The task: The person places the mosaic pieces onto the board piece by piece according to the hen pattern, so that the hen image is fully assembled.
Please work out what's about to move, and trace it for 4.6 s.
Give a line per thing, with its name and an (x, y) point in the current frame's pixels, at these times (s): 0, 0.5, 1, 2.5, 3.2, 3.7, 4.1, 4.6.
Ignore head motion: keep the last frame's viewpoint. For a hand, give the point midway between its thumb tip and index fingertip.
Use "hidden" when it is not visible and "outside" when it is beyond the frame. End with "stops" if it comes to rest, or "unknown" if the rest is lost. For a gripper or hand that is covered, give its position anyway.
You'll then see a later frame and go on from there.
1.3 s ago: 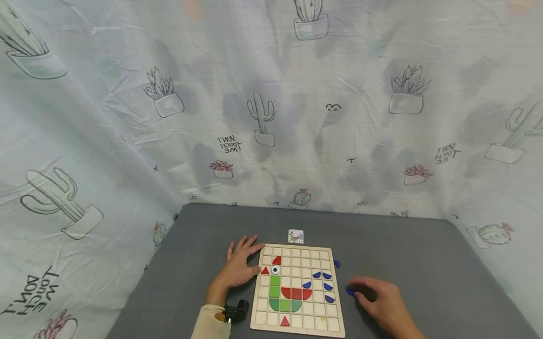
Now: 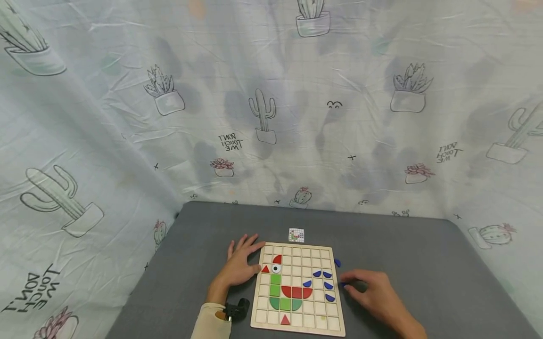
blue semicircle mosaic piece: (343, 284) (322, 283) stops
blue semicircle mosaic piece: (338, 263) (338, 263) (338, 263) hidden (337, 260) (348, 279) (347, 278) (352, 288)
right hand: (341, 287) (318, 287) (311, 290) (328, 274) (333, 262) (343, 280) (340, 281) (349, 291)

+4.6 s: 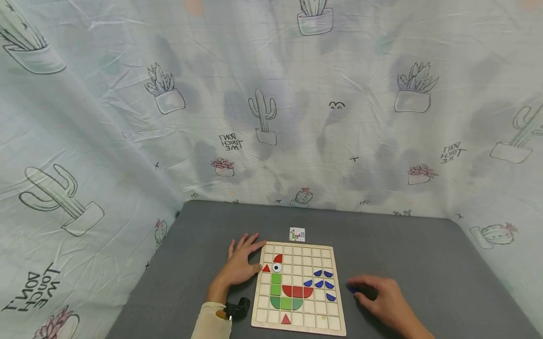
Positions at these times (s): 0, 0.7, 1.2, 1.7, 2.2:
blue semicircle mosaic piece: (353, 289) (338, 286) (320, 296) stops
right hand: (350, 292) (334, 290) (315, 299) (314, 302) unknown

